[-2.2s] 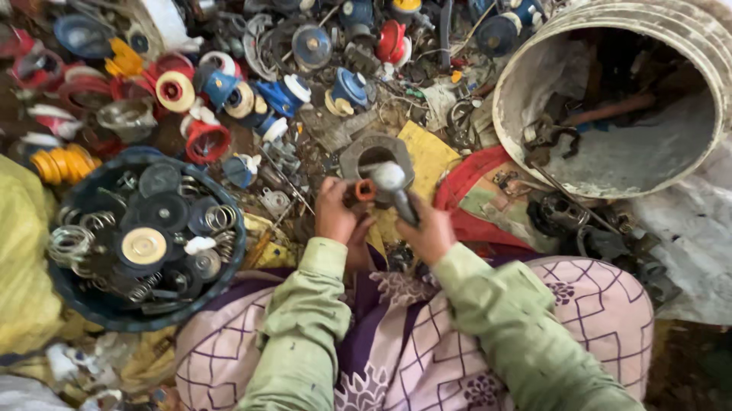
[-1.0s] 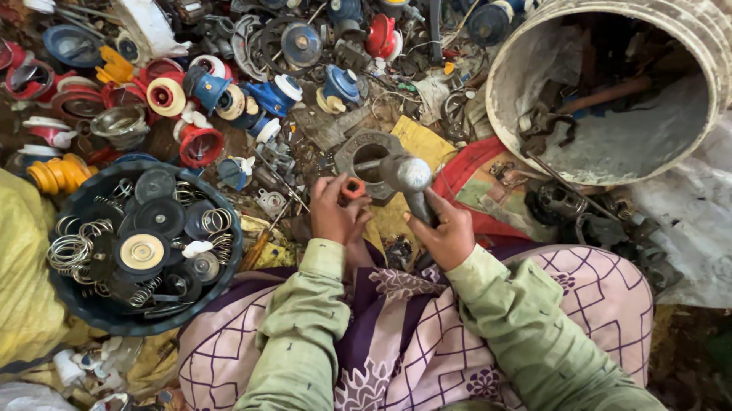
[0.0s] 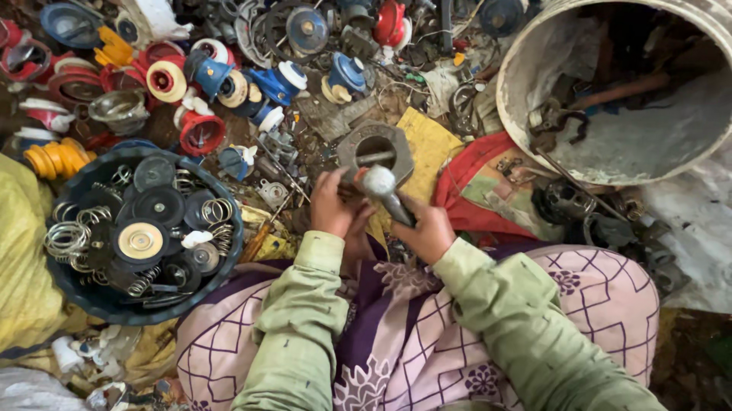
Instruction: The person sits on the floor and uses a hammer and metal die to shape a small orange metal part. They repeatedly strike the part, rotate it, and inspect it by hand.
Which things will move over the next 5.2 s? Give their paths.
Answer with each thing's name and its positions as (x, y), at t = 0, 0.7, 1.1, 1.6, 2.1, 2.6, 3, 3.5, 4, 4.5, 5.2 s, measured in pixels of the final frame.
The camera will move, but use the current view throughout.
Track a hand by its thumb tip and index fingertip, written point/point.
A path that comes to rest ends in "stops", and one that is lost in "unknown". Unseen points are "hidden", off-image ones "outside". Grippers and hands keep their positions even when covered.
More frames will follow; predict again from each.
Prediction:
ball-peen hammer: (391, 201) (398, 202) (414, 203) (442, 194) (435, 246) (399, 266) (398, 258) (396, 273) stops
small orange part: (359, 178) (361, 174) (366, 183) (379, 166) (379, 166) (369, 165) (331, 177) (376, 214) (386, 214) (390, 208) (382, 211)
left hand: (364, 201)/(351, 172) (365, 202)/(354, 170) (368, 198)/(353, 177) (375, 199)/(362, 173) (371, 184)/(364, 162) (378, 192)/(381, 173) (332, 183)/(323, 167) (370, 215)/(368, 205) (373, 212)/(374, 200) (386, 223)/(378, 206) (381, 218)/(372, 208)
right hand: (393, 223)/(398, 188) (400, 224)/(404, 191) (403, 218)/(412, 190) (426, 205)/(433, 192) (418, 241)/(427, 224) (385, 265)/(385, 251) (396, 224)/(394, 209) (396, 213)/(382, 203) (402, 215)/(386, 203) (401, 211)/(389, 195) (389, 224)/(384, 201)

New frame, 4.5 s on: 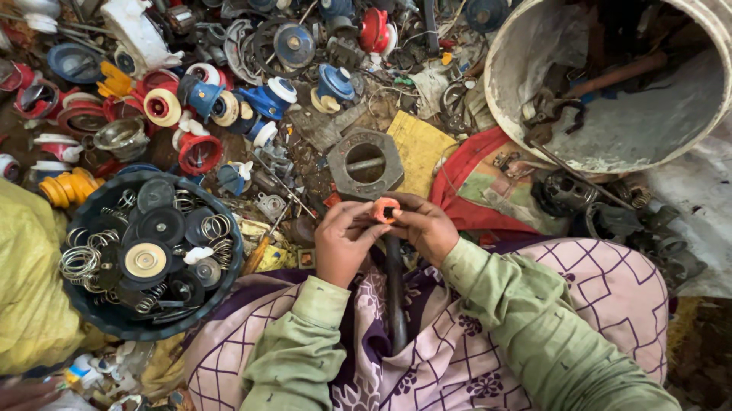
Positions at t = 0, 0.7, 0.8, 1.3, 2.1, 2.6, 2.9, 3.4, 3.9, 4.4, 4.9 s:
small orange part: (387, 210) (380, 213) (378, 214) (382, 212) (381, 217) (386, 211) (387, 210) (385, 215) (379, 222) stops
left hand: (382, 225)/(373, 209) (377, 220)/(368, 211) (372, 219)/(368, 210) (359, 214)/(363, 204) (361, 213)/(359, 214) (352, 212)/(343, 193) (386, 229)/(375, 205) (383, 221)/(380, 208) (367, 208)/(358, 210) (364, 211)/(358, 212) (354, 211)/(347, 200)
right hand: (398, 213)/(386, 197) (387, 226)/(381, 204) (386, 228)/(381, 206) (392, 216)/(384, 199) (392, 217)/(380, 203) (402, 211)/(386, 195) (406, 204)/(386, 199) (396, 211)/(382, 217) (390, 220)/(376, 217) (388, 221)/(376, 201) (379, 233)/(375, 209)

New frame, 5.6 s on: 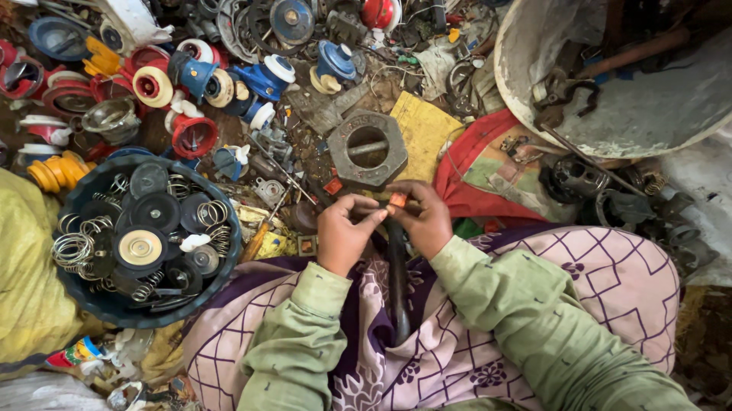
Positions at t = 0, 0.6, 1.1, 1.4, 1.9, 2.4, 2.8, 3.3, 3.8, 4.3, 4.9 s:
small orange part: (398, 200) (397, 187) (383, 197) (379, 199) (375, 204) (378, 203) (378, 206) (372, 203) (376, 197) (379, 202) (382, 201)
left hand: (384, 212)/(377, 205) (344, 196)/(349, 191) (376, 207)/(370, 199) (374, 206)/(365, 192) (367, 208)/(360, 203) (377, 208)/(373, 196) (376, 207)/(372, 195) (353, 208)/(361, 193) (358, 199)/(362, 191) (368, 204)/(370, 191) (374, 209)/(372, 194)
right hand: (392, 212)/(392, 190) (394, 205)/(397, 167) (383, 214)/(386, 179) (388, 219)/(381, 183) (381, 221)/(377, 196) (382, 220)/(381, 194) (384, 223)/(381, 196) (381, 217)/(378, 195) (388, 209)/(379, 188) (384, 220)/(389, 192) (390, 221)/(385, 187)

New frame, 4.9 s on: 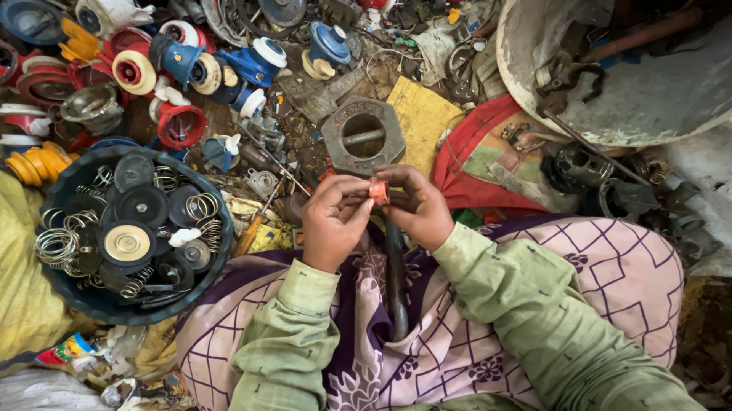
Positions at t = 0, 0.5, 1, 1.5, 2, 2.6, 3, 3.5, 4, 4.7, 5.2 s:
left hand: (370, 201)/(367, 185) (374, 203)/(371, 190) (370, 200)/(369, 192) (373, 201)/(370, 194) (374, 212)/(364, 206) (370, 202)/(371, 185) (372, 205)/(374, 185) (375, 209)/(373, 192) (355, 191)/(353, 185) (367, 200)/(362, 189) (384, 213)/(374, 196)

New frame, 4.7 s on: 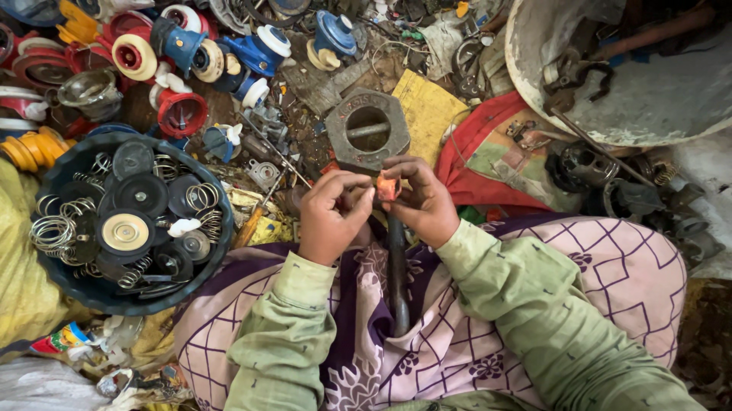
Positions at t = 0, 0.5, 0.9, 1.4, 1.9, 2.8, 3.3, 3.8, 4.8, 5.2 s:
left hand: (370, 192)/(365, 181) (387, 207)/(376, 188) (384, 204)/(376, 185) (390, 200)/(382, 183) (373, 189)/(368, 186) (345, 185)/(335, 151) (383, 202)/(372, 164) (375, 191)/(372, 176) (380, 195)/(374, 193) (383, 200)/(377, 197)
right hand: (386, 208)/(389, 175) (385, 211)/(387, 163) (385, 204)/(386, 169) (392, 198)/(394, 178) (384, 199)/(391, 174) (386, 197)/(387, 162) (398, 186)/(387, 171) (389, 198)/(383, 175) (390, 194)/(399, 169) (396, 188)/(398, 160)

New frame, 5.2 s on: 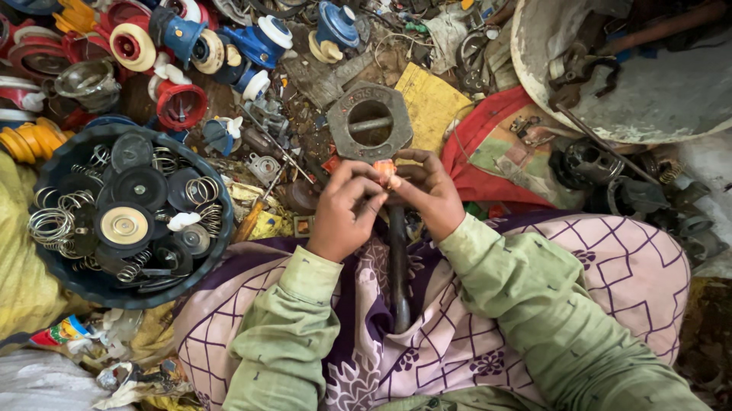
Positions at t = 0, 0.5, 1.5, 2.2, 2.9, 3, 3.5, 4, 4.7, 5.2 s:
small orange part: (383, 171) (390, 176) (379, 193) (380, 190) (379, 189) (385, 179) (381, 189) stops
left hand: (384, 195)/(379, 192) (395, 211)/(387, 205) (353, 176)/(351, 179) (363, 186)/(370, 178) (360, 184)/(360, 184) (359, 185)/(360, 184) (368, 188)/(370, 171) (371, 189)/(366, 187) (360, 180)/(358, 172) (369, 188)/(365, 180)
right hand: (397, 183)/(400, 154) (398, 184)/(401, 169) (379, 209)/(378, 209) (389, 205)/(383, 159) (389, 201)/(381, 173) (396, 191)/(390, 165) (391, 203)/(385, 172) (387, 201)/(381, 175) stops

